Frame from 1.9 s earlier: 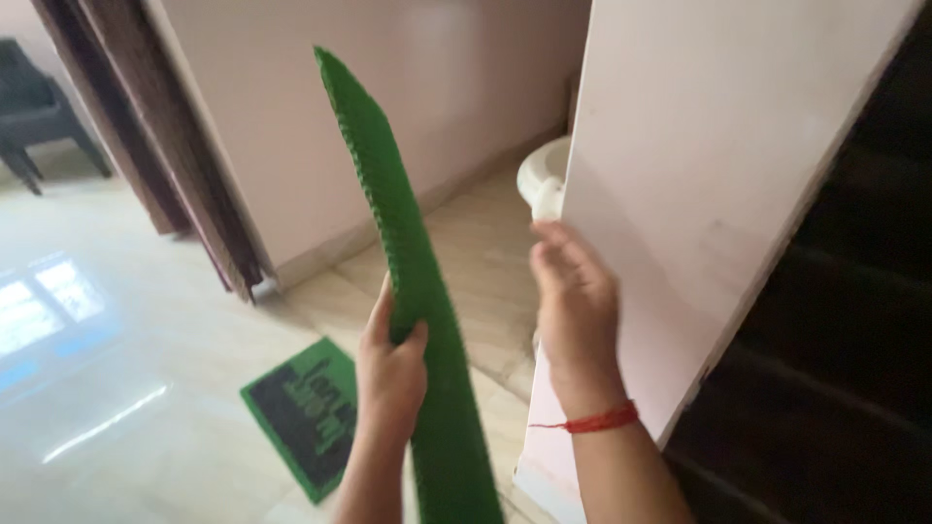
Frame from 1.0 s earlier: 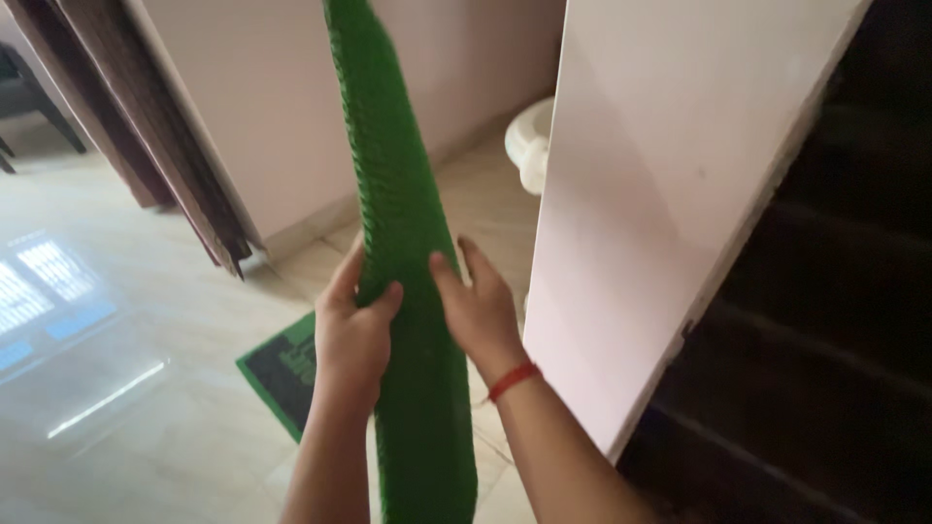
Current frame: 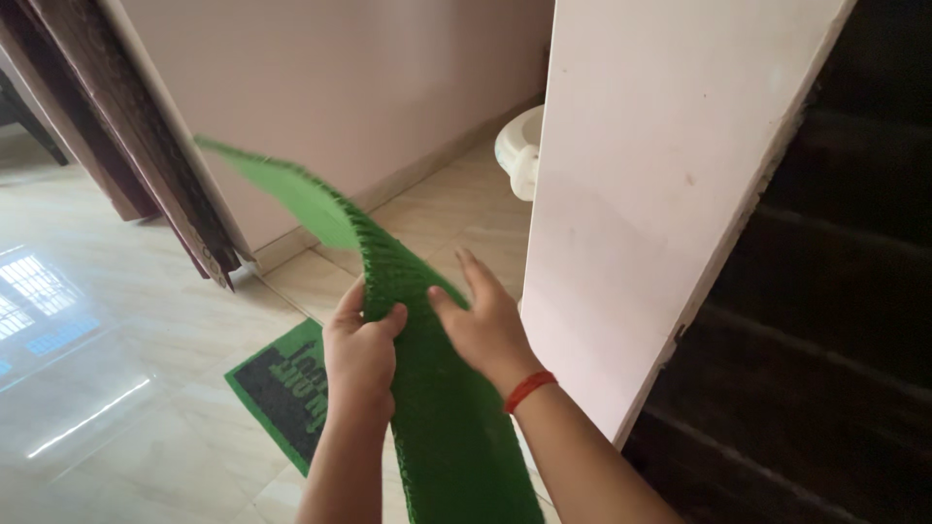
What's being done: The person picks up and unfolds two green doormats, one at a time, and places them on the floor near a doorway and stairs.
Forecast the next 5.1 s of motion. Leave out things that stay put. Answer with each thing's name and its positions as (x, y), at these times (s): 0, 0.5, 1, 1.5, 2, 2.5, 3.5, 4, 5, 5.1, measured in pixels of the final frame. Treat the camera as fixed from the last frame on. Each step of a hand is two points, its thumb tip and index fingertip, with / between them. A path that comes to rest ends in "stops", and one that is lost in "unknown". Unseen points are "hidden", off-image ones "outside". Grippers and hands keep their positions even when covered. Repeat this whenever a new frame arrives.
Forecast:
green plastic turf doormat with ribbed back: (422, 335) (367, 393) (395, 376) (351, 283) (387, 323) (367, 302) (460, 353) (572, 444) (616, 336) (606, 358)
left hand: (406, 303)/(391, 265) (374, 347)/(406, 315) (358, 318)/(330, 237) (272, 381)/(229, 414) (218, 301)/(259, 296) (322, 288)/(333, 286) (387, 317)/(387, 291) (474, 356)/(480, 340) (551, 267)/(556, 258) (539, 296)/(547, 284)
right hand: (433, 293)/(464, 247) (430, 367)/(411, 292) (400, 336)/(395, 305) (410, 259)/(425, 218) (479, 241)/(498, 222) (386, 325)/(410, 278) (569, 331)/(543, 315) (699, 425)/(683, 392) (726, 345)/(725, 308) (721, 369)/(713, 339)

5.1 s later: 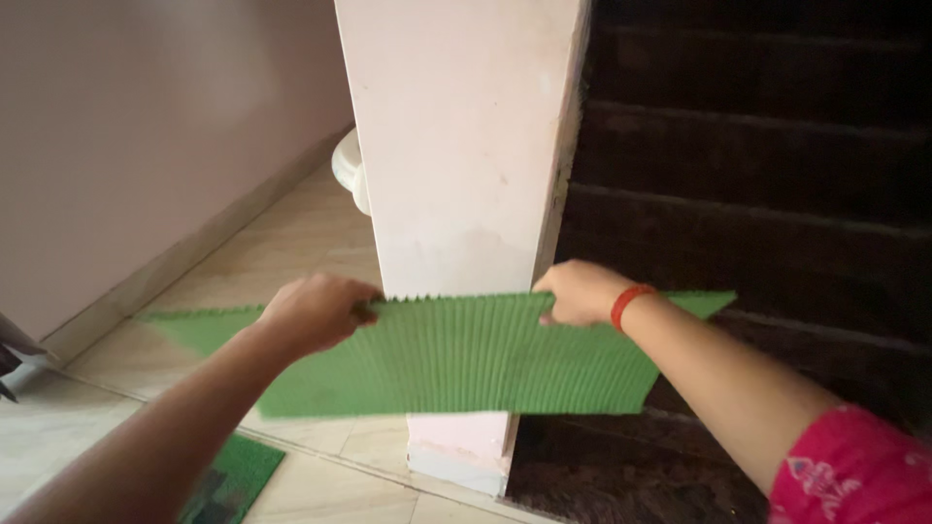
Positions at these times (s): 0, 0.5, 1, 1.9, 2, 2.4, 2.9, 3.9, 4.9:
green plastic turf doormat with ribbed back: (451, 354) (465, 423) (439, 309) (447, 282) (448, 294) (440, 363) (447, 312) (311, 330) (89, 399)
left hand: (371, 319)/(378, 304) (342, 370)/(352, 351) (328, 262)/(355, 256) (340, 241)/(370, 228) (347, 223)/(378, 210) (355, 323)/(368, 306) (344, 277)/(369, 259) (218, 240)/(178, 278) (51, 420)/(8, 404)
right hand: (542, 325)/(532, 302) (540, 342)/(534, 319) (523, 268)/(515, 251) (556, 255)/(537, 233) (552, 249)/(539, 229) (550, 318)/(539, 307) (549, 269)/(529, 242) (409, 316)/(394, 299) (292, 447)/(303, 405)

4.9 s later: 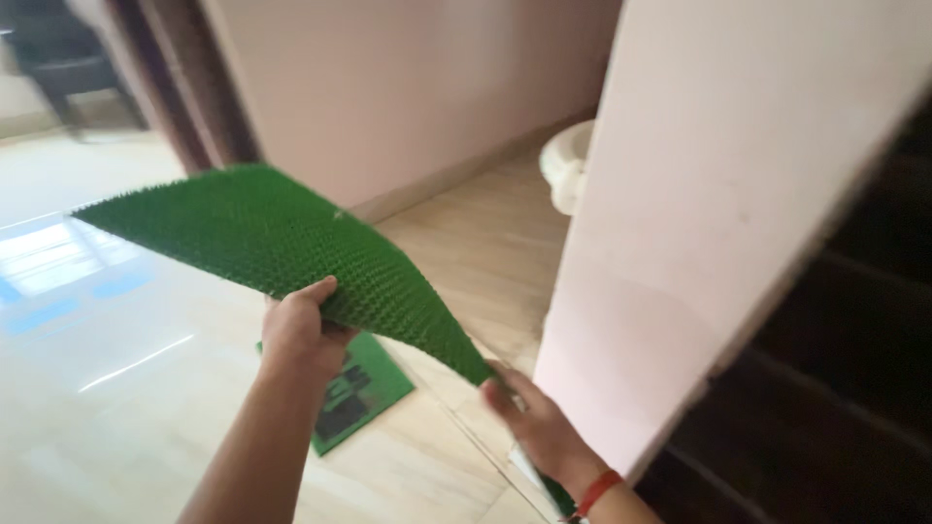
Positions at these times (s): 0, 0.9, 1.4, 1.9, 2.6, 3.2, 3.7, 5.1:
green plastic turf doormat with ribbed back: (357, 277) (162, 408) (100, 432) (42, 483) outside outside (67, 510) outside
left hand: (332, 280)/(311, 255) (49, 398)/(20, 396) (129, 422)/(47, 441) (7, 468)/(29, 471) outside outside outside outside
right hand: (477, 399)/(486, 365) (252, 439)/(242, 409) (152, 461)/(146, 443) (80, 478)/(76, 454) (186, 503)/(198, 509) outside (173, 482)/(185, 463) outside

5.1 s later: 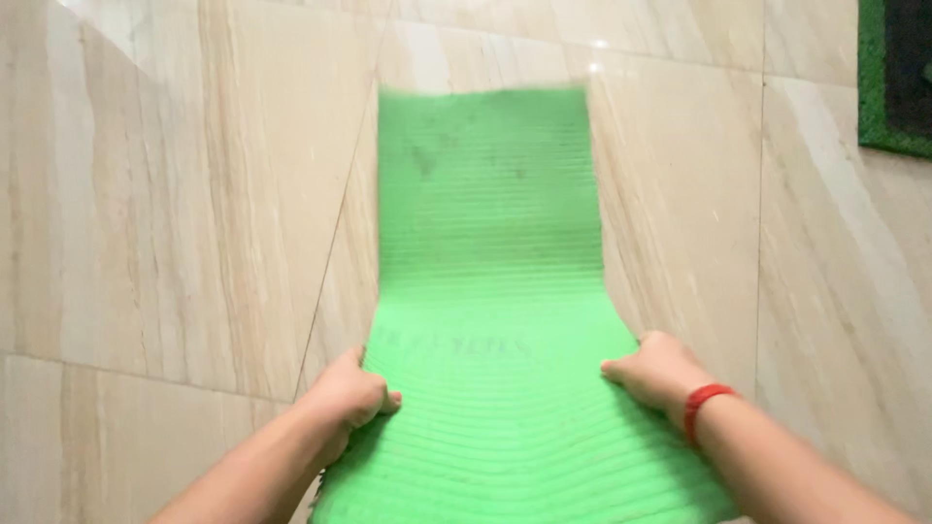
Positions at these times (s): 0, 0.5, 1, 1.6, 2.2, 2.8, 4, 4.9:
green plastic turf doormat with ribbed back: (492, 306) (482, 187) (492, 270) (484, 241) (451, 268) (451, 268) (485, 274) (451, 261)
left hand: (397, 386)/(368, 334) (378, 302)/(320, 233) (379, 364)/(341, 308) (510, 266)/(460, 277) (464, 369)/(449, 329) (370, 388)/(357, 363) (489, 332)/(449, 329) (368, 237)/(385, 229)
right hand: (604, 369)/(634, 352) (605, 247)/(624, 228) (612, 340)/(645, 327) (524, 313)/(539, 268) (465, 358)/(463, 338) (517, 386)/(522, 377) (494, 324)/(485, 343) (598, 316)/(590, 336)

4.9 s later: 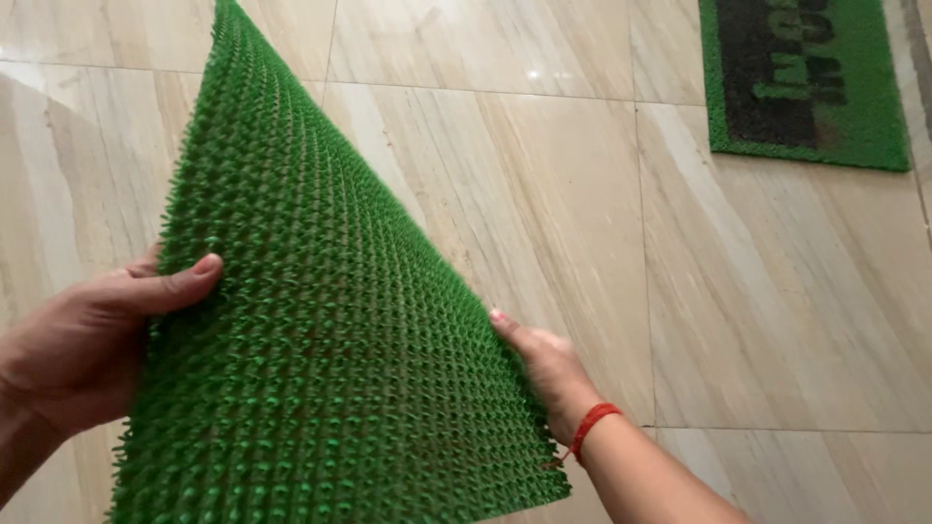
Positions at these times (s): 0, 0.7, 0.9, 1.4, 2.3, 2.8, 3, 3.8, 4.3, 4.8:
green plastic turf doormat with ribbed back: (313, 277) (353, 276) (326, 159) (417, 211) (386, 60) (394, 249) (393, 248) (365, 197) (398, 313) (365, 191)
left hand: (214, 262)/(250, 248) (219, 245)/(206, 256) (72, 87)/(61, 118) (267, 283)/(248, 307) (191, 206)/(120, 120) (302, 400)/(275, 377) (290, 372)/(237, 359) (267, 338)/(152, 269) (295, 416)/(257, 365) (261, 359)/(137, 281)
right hand: (499, 310)/(505, 328) (500, 294)/(505, 313) (553, 145)/(566, 139) (567, 249)/(606, 251) (641, 114)/(717, 41) (522, 369)/(563, 349) (537, 313)/(591, 307) (537, 259)/(640, 190) (514, 347)/(536, 326) (548, 254)/(610, 230)

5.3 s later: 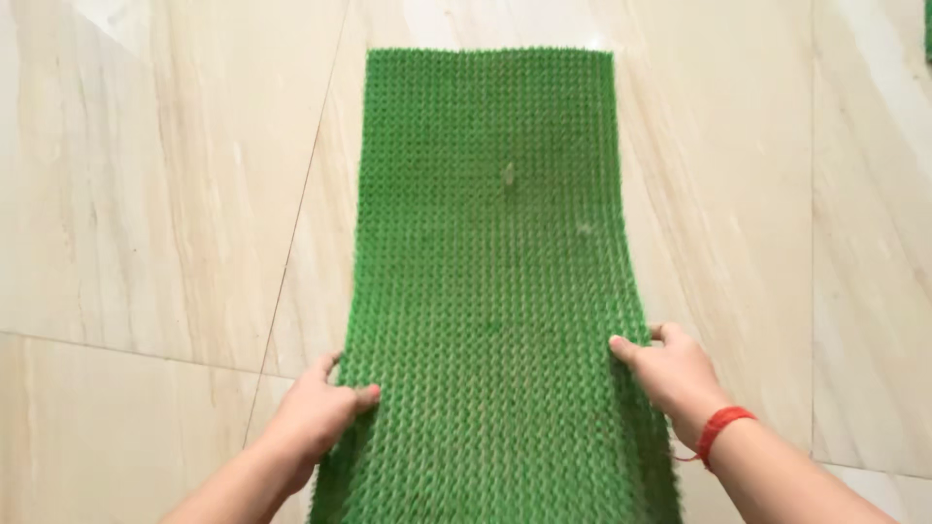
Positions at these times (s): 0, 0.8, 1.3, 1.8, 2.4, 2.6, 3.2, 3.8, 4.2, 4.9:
green plastic turf doormat with ribbed back: (492, 277) (509, 144) (497, 274) (504, 182) (498, 265) (496, 260) (498, 171) (499, 257) (502, 230) (530, 250)
left hand: (377, 393)/(356, 359) (379, 317)/(297, 270) (380, 379)/(360, 351) (355, 315)/(289, 266) (372, 373)/(325, 342) (390, 359)/(343, 333) (370, 286)/(276, 245) (395, 372)/(347, 334) (554, 276)/(470, 256) (526, 225)/(502, 132)
right hand: (612, 351)/(637, 345) (684, 268)/(766, 209) (626, 384)/(633, 351) (668, 309)/(724, 248) (589, 353)/(656, 314) (593, 343)/(648, 327) (645, 224)/(686, 188) (611, 337)/(615, 319) (550, 313)/(561, 280) (583, 249)/(582, 242)

